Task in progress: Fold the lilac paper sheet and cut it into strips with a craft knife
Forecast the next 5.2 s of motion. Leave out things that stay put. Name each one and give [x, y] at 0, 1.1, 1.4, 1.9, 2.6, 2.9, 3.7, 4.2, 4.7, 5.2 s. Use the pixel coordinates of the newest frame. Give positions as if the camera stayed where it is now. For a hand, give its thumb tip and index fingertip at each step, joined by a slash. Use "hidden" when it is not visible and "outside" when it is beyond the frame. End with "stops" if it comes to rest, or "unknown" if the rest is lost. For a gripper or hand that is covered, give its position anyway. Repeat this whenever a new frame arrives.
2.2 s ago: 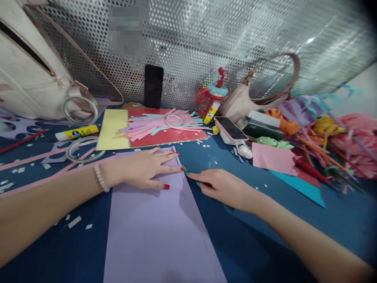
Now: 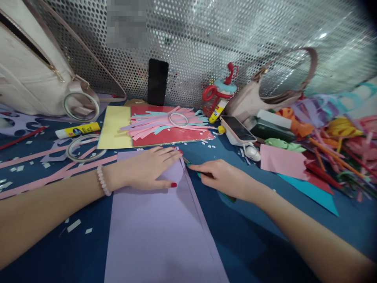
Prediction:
green craft knife: [206, 179] [202, 177] [202, 176] [200, 170] [207, 178] [226, 172] [207, 172] [202, 170] stops
left hand: [176, 184]/[182, 157] [177, 176]/[179, 153] [177, 176]/[179, 152] [176, 175]/[177, 150] [173, 171]/[177, 152] [173, 169]/[180, 161] [169, 156]/[180, 146] [170, 158]/[181, 151] [172, 159]/[180, 152] [169, 158]/[177, 150]
right hand: [203, 175]/[186, 168] [199, 175]/[184, 167] [199, 174]/[184, 166] [199, 168]/[185, 160] [206, 177]/[188, 172] [220, 170]/[204, 164] [201, 171]/[187, 166] [197, 167]/[182, 161] [197, 169]/[183, 167] [195, 166]/[183, 168]

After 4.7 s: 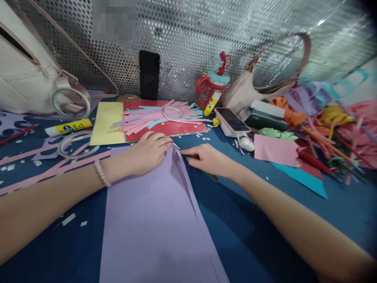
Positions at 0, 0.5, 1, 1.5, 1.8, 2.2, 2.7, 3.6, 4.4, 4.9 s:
lilac paper sheet: [154, 211] [155, 212] [156, 214] [156, 217] [155, 227] stops
green craft knife: [194, 161] [194, 160] [201, 157] [210, 156] stops
narrow lilac paper strip: [194, 199] [194, 199] [194, 199] [193, 194] [184, 195] [179, 168] [183, 171] [220, 143] hidden hidden
left hand: [165, 152]/[174, 145] [163, 151]/[171, 143] [162, 152]/[170, 144] [162, 152]/[171, 146] [177, 167]/[187, 155] [180, 162]/[172, 172] [190, 181]/[185, 190] [180, 177]/[205, 184] [182, 207]/[197, 205] [183, 233]/[186, 220]
right hand: [191, 160]/[177, 159] [188, 157]/[177, 161] [198, 153]/[185, 148] [186, 185]/[178, 170] [199, 157]/[187, 158] [189, 173]/[188, 181] [187, 170]/[184, 174] [224, 132]/[219, 147] [304, 137]/[341, 127] [209, 157]/[202, 146]

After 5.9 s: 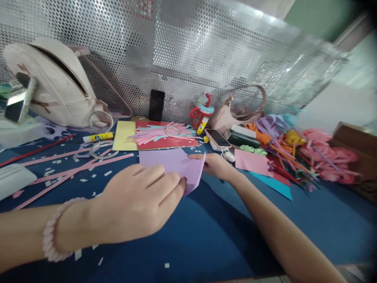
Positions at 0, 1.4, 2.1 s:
lilac paper sheet: [174, 168] [184, 200] [180, 193]
left hand: [174, 191]/[175, 191] [135, 219]/[135, 218] [140, 220]/[142, 230]
right hand: [198, 165]/[187, 160] [199, 226]/[195, 229] [160, 221]/[158, 227]

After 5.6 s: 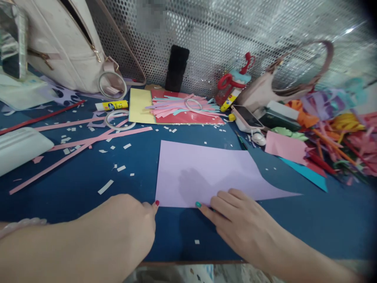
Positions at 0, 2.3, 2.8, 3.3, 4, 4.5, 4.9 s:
lilac paper sheet: [209, 175] [193, 180] [226, 191] [206, 163] [184, 176] [185, 180] [182, 180]
green craft knife: [242, 141] [242, 141] hidden hidden [246, 141] [282, 190] [259, 220]
right hand: [215, 218]/[200, 210] [265, 194]/[246, 187] [250, 150]/[247, 141] [206, 120]/[198, 109] [242, 141]/[243, 133] [277, 191]/[266, 188] [285, 233]/[246, 209]

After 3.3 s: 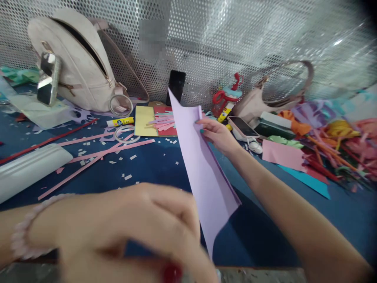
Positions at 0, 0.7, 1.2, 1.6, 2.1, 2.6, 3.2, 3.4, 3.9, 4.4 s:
lilac paper sheet: [204, 171] [183, 183] [184, 187] [182, 186] stops
green craft knife: hidden [240, 150] [268, 194] [253, 224] [258, 214] [256, 213] [259, 210] [259, 210] [261, 215] [261, 224]
left hand: [159, 260]/[177, 255] [167, 205]/[188, 190] [177, 185]/[187, 176] [218, 204]/[228, 185] [223, 214]/[229, 185] [225, 216]/[237, 198] unknown
right hand: [202, 132]/[195, 124] [238, 150]/[239, 143] [270, 197]/[260, 194] [282, 238]/[245, 216] [273, 224]/[247, 207] [267, 221]/[245, 205] [269, 219]/[248, 203] [270, 218]/[249, 203] [273, 223]/[247, 207] [275, 232]/[247, 217]

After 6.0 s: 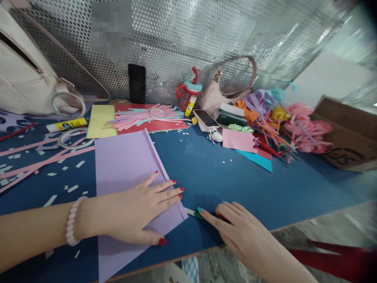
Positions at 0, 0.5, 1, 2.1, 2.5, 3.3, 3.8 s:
green craft knife: [207, 219] [203, 211] [200, 203] [193, 187] [190, 185] [195, 199] [192, 194]
left hand: [162, 242]/[184, 199] [159, 245]/[184, 209] [159, 246]/[183, 210] [158, 246]/[184, 211] [163, 247]/[185, 213] [155, 249]/[183, 218] [153, 205]/[169, 175]
right hand: [220, 224]/[199, 213] [217, 216]/[195, 205] [213, 206]/[193, 198] [201, 188]/[185, 182] [199, 187]/[183, 180] [202, 205]/[186, 194] [199, 197]/[184, 188]

